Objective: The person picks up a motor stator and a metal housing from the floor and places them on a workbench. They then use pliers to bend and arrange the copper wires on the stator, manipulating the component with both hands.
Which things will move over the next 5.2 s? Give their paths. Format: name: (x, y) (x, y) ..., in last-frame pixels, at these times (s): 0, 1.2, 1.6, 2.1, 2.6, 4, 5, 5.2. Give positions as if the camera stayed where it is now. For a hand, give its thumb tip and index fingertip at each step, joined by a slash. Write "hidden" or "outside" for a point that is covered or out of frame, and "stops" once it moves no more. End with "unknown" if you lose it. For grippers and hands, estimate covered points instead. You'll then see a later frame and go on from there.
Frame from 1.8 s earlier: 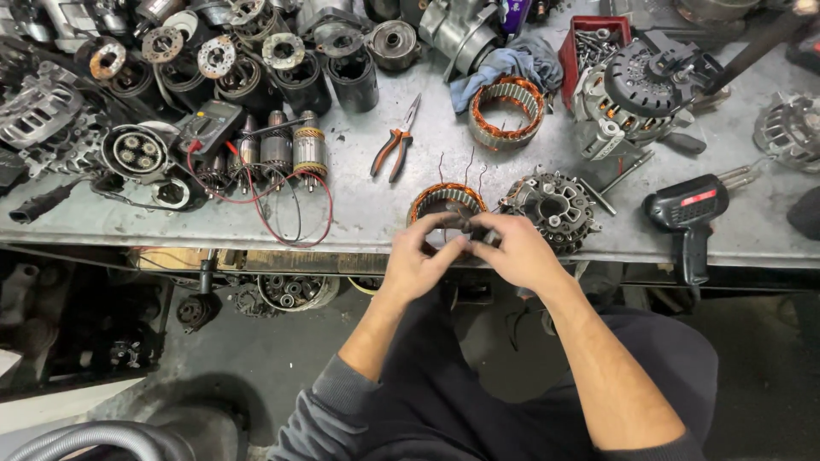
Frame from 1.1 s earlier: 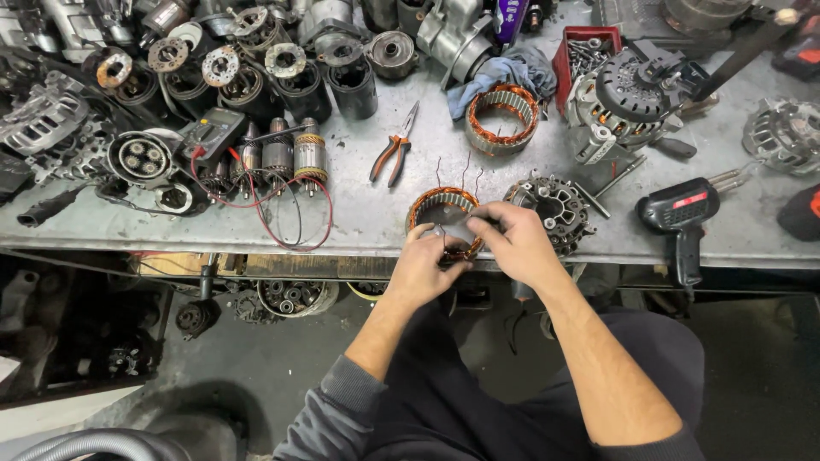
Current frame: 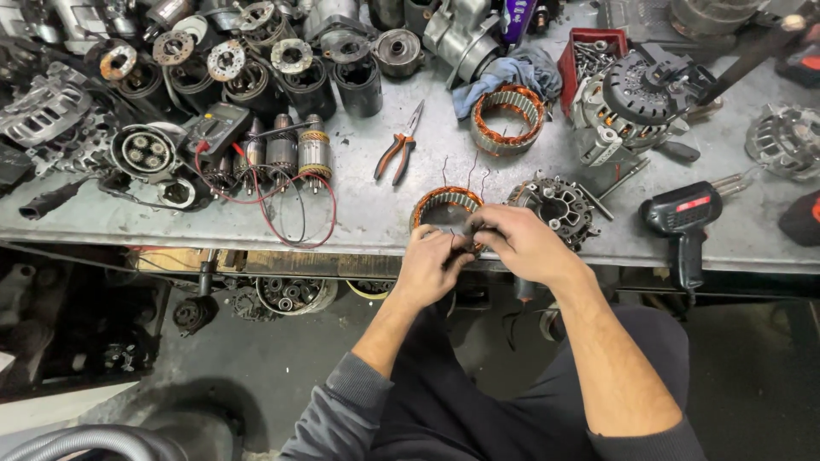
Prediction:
copper-wound stator with long wire leads: (448, 219) (451, 220) (454, 220) (463, 229) (463, 230) (445, 218) (416, 211) (405, 212)
orange-handled needle-nose pliers: (402, 142) (402, 142) (402, 142) (402, 142) (402, 142) (500, 211) (545, 193) (511, 189)
left hand: (471, 259)/(467, 246) (476, 258)/(469, 244) (458, 261)/(455, 234) (503, 197)/(525, 174) (504, 194)/(498, 190) (499, 261)/(493, 229) (397, 186)/(395, 170) (363, 174)/(364, 166)
right hand: (478, 239)/(470, 226) (479, 229)/(483, 221) (517, 213)/(523, 203) (490, 213)/(497, 210) (490, 214)/(497, 218) (486, 252)/(493, 195) (529, 200)/(555, 183) (517, 208)/(527, 186)

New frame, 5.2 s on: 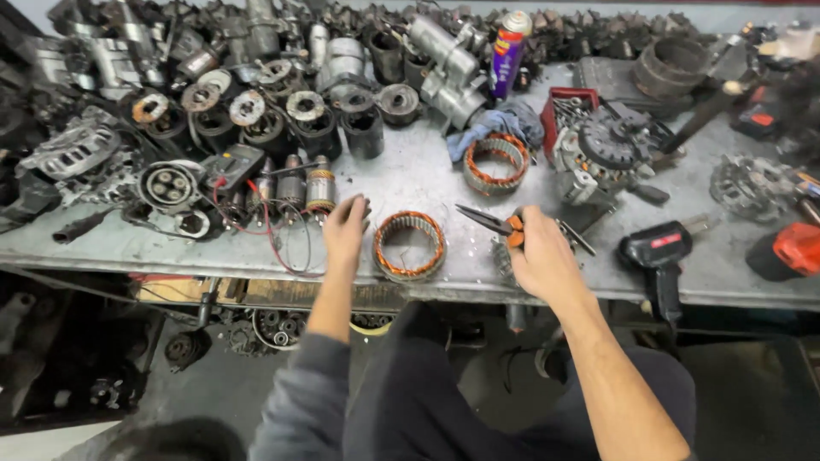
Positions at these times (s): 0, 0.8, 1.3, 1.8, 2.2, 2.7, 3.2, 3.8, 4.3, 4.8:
orange-handled needle-nose pliers: (507, 228) (466, 238) (482, 231) (490, 195) (478, 200) (474, 210) (471, 213) (495, 201) (518, 220) (531, 217)
left hand: (371, 211)/(372, 204) (438, 261)/(374, 231) (439, 263)/(374, 230) (441, 270)/(381, 230) (437, 267)/(384, 226) (434, 269)/(387, 226) (433, 269)/(388, 227) (425, 268)/(376, 233) (420, 245)/(427, 246) (425, 260)/(421, 240)
right hand: (514, 244)/(522, 224) (483, 253)/(483, 228) (475, 236)/(490, 229) (496, 212)/(504, 192) (499, 216)/(493, 196) (491, 219)/(489, 204) (491, 222)/(488, 207) (489, 212)/(502, 200) (502, 236)/(507, 236) (527, 237)/(541, 217)

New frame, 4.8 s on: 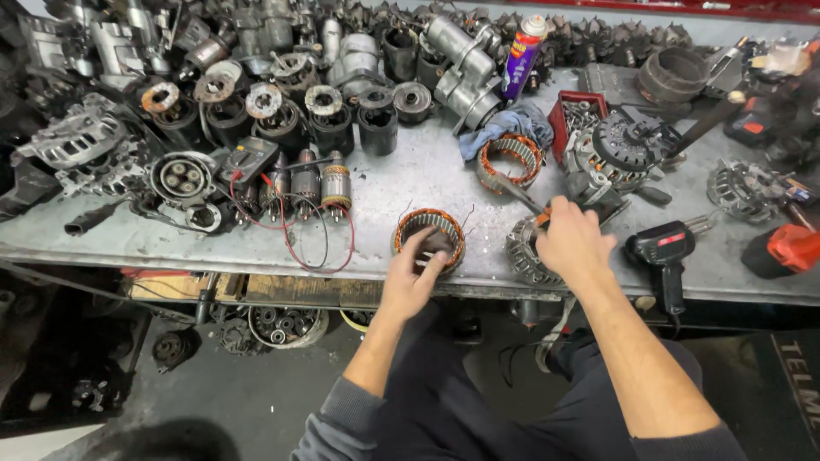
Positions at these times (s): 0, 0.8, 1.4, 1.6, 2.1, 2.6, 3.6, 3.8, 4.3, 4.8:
orange-handled needle-nose pliers: (541, 213) (536, 211) (470, 251) (470, 251) (471, 253) (497, 225) (483, 236) (483, 237) (504, 222) (514, 226)
left hand: (441, 253)/(436, 232) (454, 257)/(447, 240) (457, 251)/(455, 246) (459, 252)/(458, 252) (463, 254)/(459, 253) (466, 244)/(461, 232) (474, 237)/(467, 237) (474, 236)/(466, 236) (473, 240)/(467, 232) (464, 252)/(457, 237)
right hand: (539, 232)/(552, 212) (542, 234)/(562, 204) (496, 268)/(493, 231) (495, 264)/(493, 234) (491, 269)/(493, 248) (492, 236)/(513, 222) (501, 255)/(503, 233) (502, 256)/(505, 235) (497, 230)/(524, 223) (504, 236)/(501, 241)

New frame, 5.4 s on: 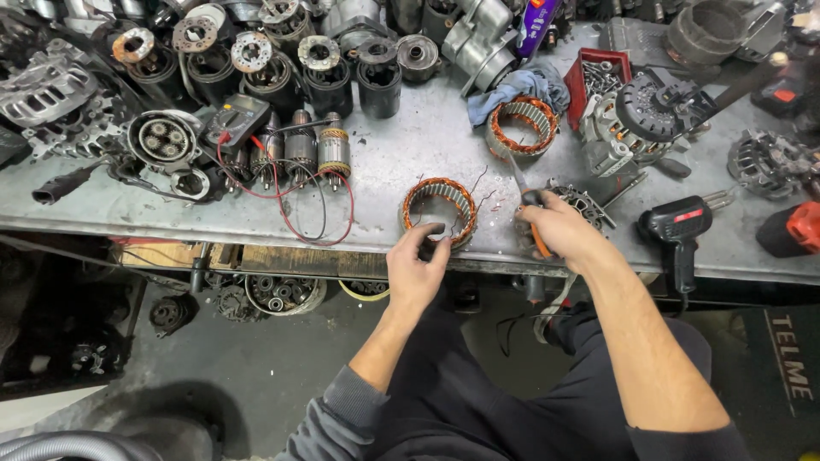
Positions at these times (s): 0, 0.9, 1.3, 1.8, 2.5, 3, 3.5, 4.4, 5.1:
copper-wound stator with long wire leads: (439, 213) (439, 212) (440, 213) (440, 215) (503, 240) (705, 325) (704, 326) (699, 325) (716, 327)
orange-handled needle-nose pliers: (530, 205) (502, 230) (495, 229) (486, 221) (512, 224) (533, 227) stops
left hand: (446, 239)/(439, 225) (443, 252)/(437, 224) (443, 253)/(438, 229) (451, 258)/(442, 231) (515, 289)/(496, 256) (724, 349)/(722, 321) (716, 317)/(718, 316) (720, 335)/(726, 334) (753, 363)/(739, 332)
right hand: (519, 214)/(517, 207) (496, 256)/(518, 229) (492, 257)/(513, 221) (476, 250)/(499, 216) (560, 263)/(563, 241) (757, 361)/(701, 304) (762, 357)/(691, 296) (768, 357)/(705, 305) (780, 366)/(716, 307)

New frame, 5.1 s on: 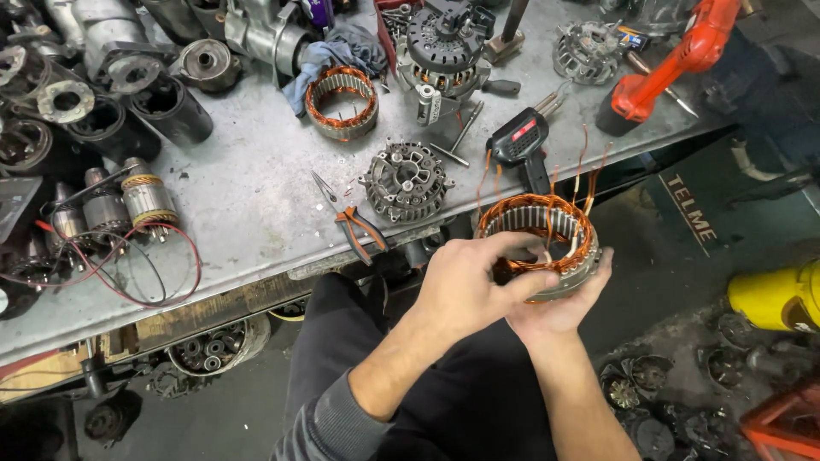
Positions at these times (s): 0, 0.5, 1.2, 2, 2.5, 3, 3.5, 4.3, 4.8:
copper-wound stator with long wire leads: (538, 246) (534, 245) (533, 247) (532, 243) (536, 257) (538, 261) (511, 270) (494, 287) (491, 288)
left hand: (552, 276)/(541, 249) (538, 267)/(540, 246) (533, 267)/(538, 246) (521, 259)/(531, 242) (472, 228)/(476, 221) (502, 270)/(509, 251) (441, 240)/(454, 227) (443, 311)/(451, 298) (459, 309)/(458, 296)
right hand: (610, 254)/(546, 223) (607, 256)/(547, 225) (607, 253)/(545, 225) (603, 248)/(537, 220) (610, 255)/(515, 229) (606, 259)/(510, 237) (580, 253)/(487, 248) (557, 261)/(459, 270) (549, 260)/(457, 278)

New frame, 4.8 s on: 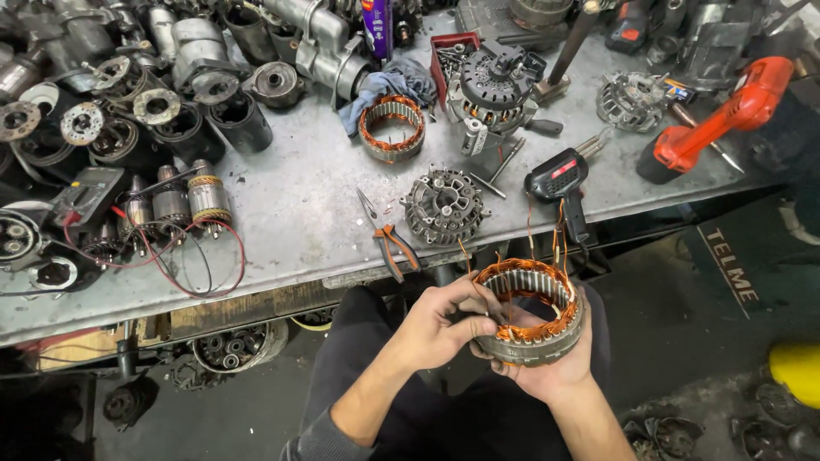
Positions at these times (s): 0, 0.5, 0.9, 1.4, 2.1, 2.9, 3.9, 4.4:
copper-wound stator with long wire leads: (525, 310) (525, 312) (518, 306) (521, 315) (512, 309) (553, 309) (607, 361) (605, 367)
left hand: (493, 326)/(493, 313) (453, 271)/(471, 284) (418, 246)/(423, 232) (501, 289)/(494, 283) (478, 294)/(471, 286) (544, 324)/(533, 277) (625, 355)/(611, 349) (617, 356)/(609, 357)
right hand: (585, 288)/(491, 297) (590, 293)/(494, 295) (586, 301)/(520, 279) (560, 332)/(530, 277) (539, 329)/(529, 278) (543, 352)/(575, 286) (637, 321)/(627, 315) (624, 331)/(617, 326)

